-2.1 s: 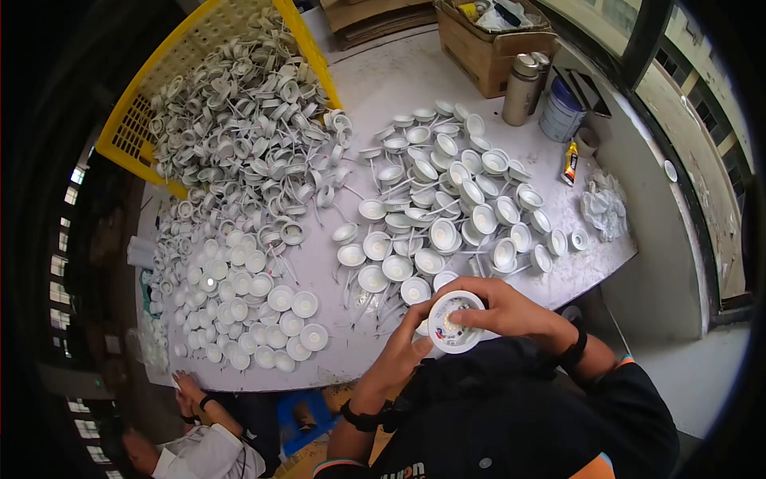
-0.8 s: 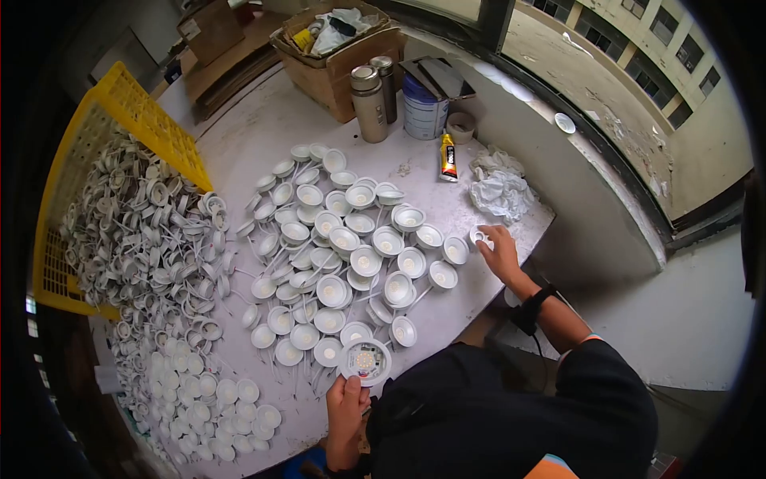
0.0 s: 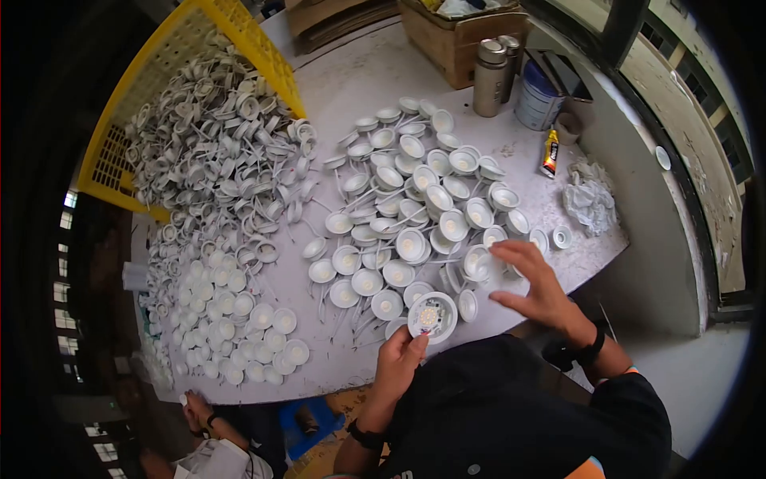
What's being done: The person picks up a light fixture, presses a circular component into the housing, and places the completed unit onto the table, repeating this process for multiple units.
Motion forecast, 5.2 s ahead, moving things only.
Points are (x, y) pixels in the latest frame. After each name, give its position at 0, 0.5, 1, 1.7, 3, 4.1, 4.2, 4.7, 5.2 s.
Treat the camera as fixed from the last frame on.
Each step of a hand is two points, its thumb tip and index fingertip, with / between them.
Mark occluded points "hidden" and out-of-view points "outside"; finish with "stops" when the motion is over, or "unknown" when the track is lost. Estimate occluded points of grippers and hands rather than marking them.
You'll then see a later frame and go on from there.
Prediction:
white round light housing with wire: (432, 317) (418, 331) (420, 333) (368, 336) (358, 321) stops
white round light housing with wire: hidden hidden hidden hidden (251, 269) (387, 329) (393, 333) (427, 335) (438, 334)
white circular reflector insert: (481, 263) (412, 329) (420, 333) (368, 336) (358, 321) stops
left hand: (422, 335)/(426, 332) (408, 346)/(417, 341) (412, 342)/(413, 333) (368, 350)/(368, 347) (256, 276)/(254, 279) (368, 349)/(363, 330) (380, 354)/(381, 344) (406, 361)/(413, 353) (422, 348)/(421, 356)
right hand: (493, 298)/(495, 251) (426, 350)/(413, 297) (427, 328)/(416, 305) (403, 335)/(396, 307) (393, 324)/(389, 311) (375, 324)/(371, 326) (379, 328)/(380, 327) (413, 346)/(412, 337) (423, 347)/(427, 329)

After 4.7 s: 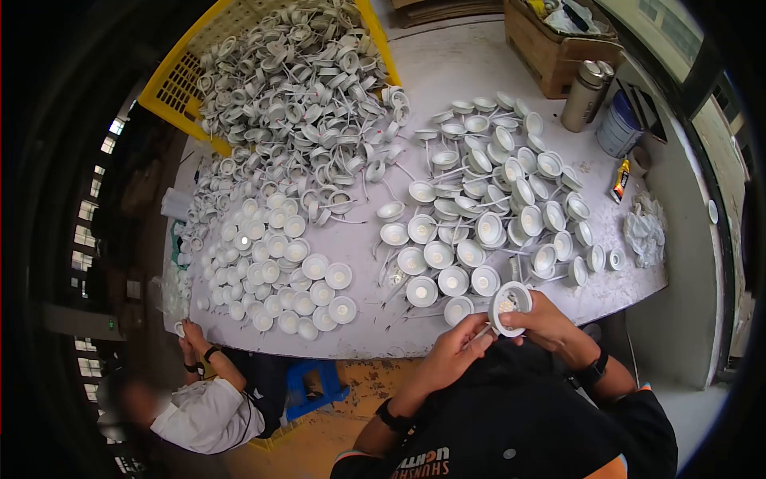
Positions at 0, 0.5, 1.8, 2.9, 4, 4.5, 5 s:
white round light housing with wire: (511, 309) (515, 313) (510, 303) (509, 317) (351, 257) (348, 245) hidden
white circular reflector insert: hidden hidden (622, 254) (504, 318) (356, 257) (358, 249) hidden
left hand: (488, 331)/(490, 326) (498, 323)/(490, 333) (488, 316)/(492, 316) (493, 324)/(493, 319) (358, 259)/(362, 266) (362, 242)/(340, 244) (334, 200)/(341, 204)
right hand: (500, 316)/(494, 309) (500, 322)/(502, 307) (617, 253)/(623, 241) (512, 316)/(505, 292) (475, 299)/(470, 291) (465, 289)/(462, 281) (463, 283)/(461, 276)

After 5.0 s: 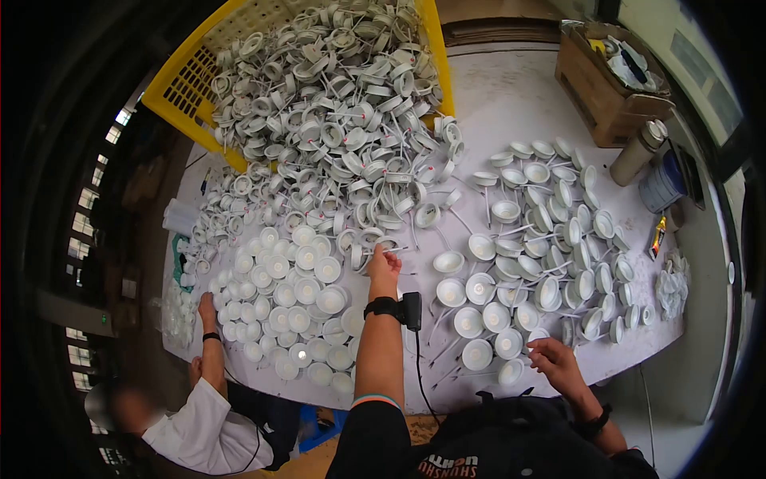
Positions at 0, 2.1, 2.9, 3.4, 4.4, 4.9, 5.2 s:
white round light housing with wire: (384, 247) (579, 375) (583, 377) (569, 388) stops
white circular reflector insert: hidden (647, 314) (620, 368) (587, 390) (574, 389) stops
left hand: (376, 243)/(383, 248) (568, 388)/(566, 387) (576, 394)/(570, 385) (561, 404)/(556, 392) (565, 391)/(558, 383) stops
right hand: (533, 357)/(529, 348) (640, 322)/(655, 304) (613, 385)/(625, 354) (580, 412)/(592, 372) (583, 387)/(578, 365) (578, 390)/(572, 367) (577, 387)/(573, 366)

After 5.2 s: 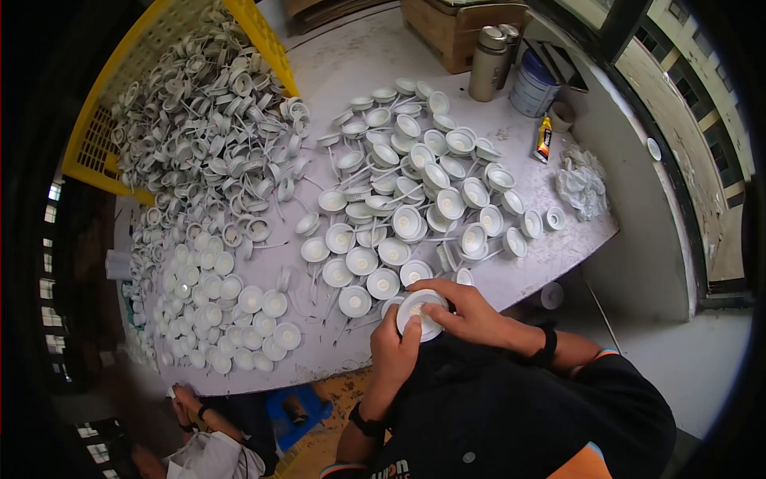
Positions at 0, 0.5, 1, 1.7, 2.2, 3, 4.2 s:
white round light housing with wire: (423, 315) (424, 314) (395, 313) (302, 287) stops
white round light housing with wire: hidden hidden (242, 248) (242, 248) (251, 245) (343, 303) (474, 301)
white circular reflector insert: (423, 315) (424, 314) (395, 313) (302, 287) stops
left hand: (414, 317)/(410, 311) (418, 319)/(413, 310) (389, 321)/(386, 316) (305, 300)/(303, 299) (253, 244)/(248, 247) (339, 315)/(329, 304) (456, 310)/(456, 312)
right hand: (429, 308)/(415, 286) (430, 307)/(414, 285) (405, 310)/(394, 286) (378, 315)/(372, 299) (368, 310)/(361, 296) (340, 302)/(327, 271) (479, 297)/(471, 275)

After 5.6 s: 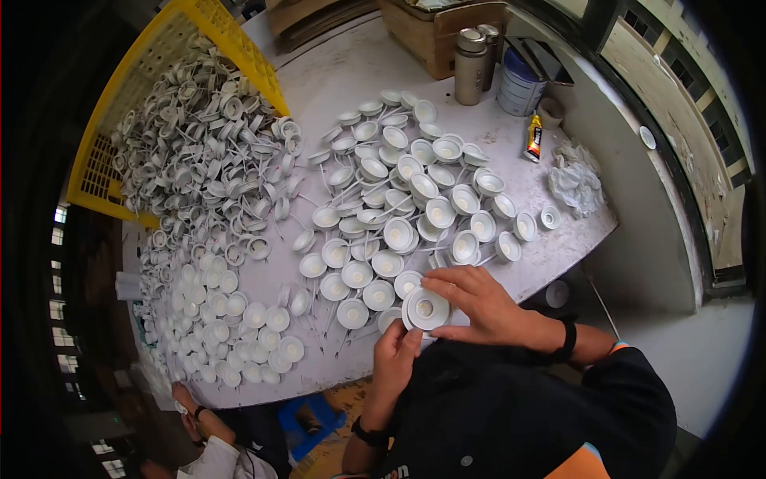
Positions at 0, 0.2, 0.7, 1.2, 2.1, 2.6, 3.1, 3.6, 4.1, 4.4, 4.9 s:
white round light housing with wire: (424, 311) (421, 316) (426, 316) (426, 321) (333, 328) (321, 315) stops
white round light housing with wire: (257, 249) (257, 249) (257, 249) (257, 249) (257, 249) (257, 249) (254, 249) (262, 245) (348, 333) (377, 313) (404, 311)
white circular reflector insert: (426, 308) (420, 313) (427, 316) (426, 321) (333, 328) (321, 315) stops
left hand: (415, 327)/(421, 323) (411, 331)/(418, 334) (416, 329)/(418, 322) (420, 323)/(413, 317) (333, 339)/(337, 341) (318, 325)/(315, 325) (249, 245)/(239, 245) (257, 250)/(257, 253) (322, 338)/(311, 314) (376, 351)/(352, 328) (401, 339)/(394, 319)
right hand: (439, 334)/(428, 282) (433, 339)/(422, 285) (431, 312)/(423, 289) (431, 316)/(422, 292) (387, 326)/(380, 308) (372, 335)/(366, 319) (365, 320)/(360, 305) (368, 308)/(361, 295) (340, 342)/(339, 323) (362, 324)/(362, 313) (390, 325)/(390, 302)

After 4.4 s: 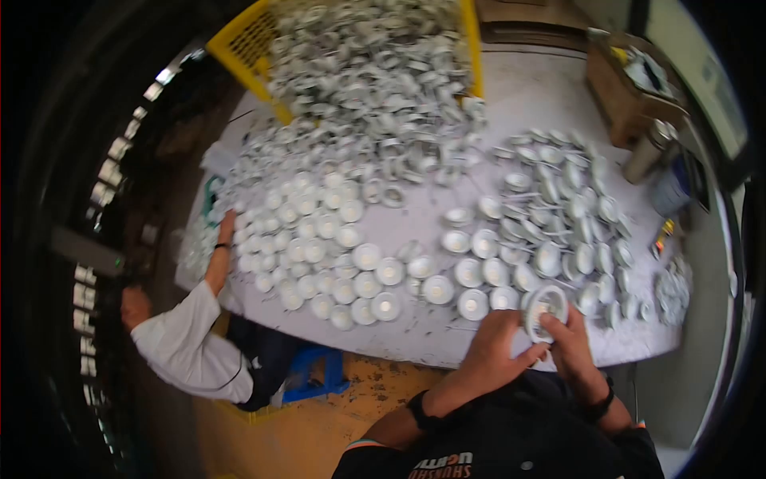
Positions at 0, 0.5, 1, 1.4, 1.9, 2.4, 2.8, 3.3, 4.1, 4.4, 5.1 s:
white round light housing with wire: (546, 314) (557, 324) (535, 325) (540, 328) (543, 333) (537, 339) (534, 345) (540, 344) (532, 345) stops
white circular reflector insert: hidden (650, 308) (650, 308) (647, 307) (645, 308) (557, 334) (553, 340) (548, 342) stops
left hand: (538, 347)/(527, 317) (555, 345)/(551, 326) (540, 345)/(537, 326) (547, 345)/(543, 328) (545, 349)/(540, 334) (538, 351)/(534, 337) (526, 355)/(524, 345) (536, 356)/(533, 340) (530, 347)/(526, 336) (536, 348)/(532, 337) (537, 334)/(532, 321)
right hand: (543, 316)/(537, 308) (563, 328)/(559, 310) (643, 314)/(657, 302) (638, 317)/(655, 302) (648, 309)/(656, 299) (554, 359)/(563, 317) (547, 355)/(553, 311) (551, 334)/(550, 307) (551, 338)/(546, 314) stops

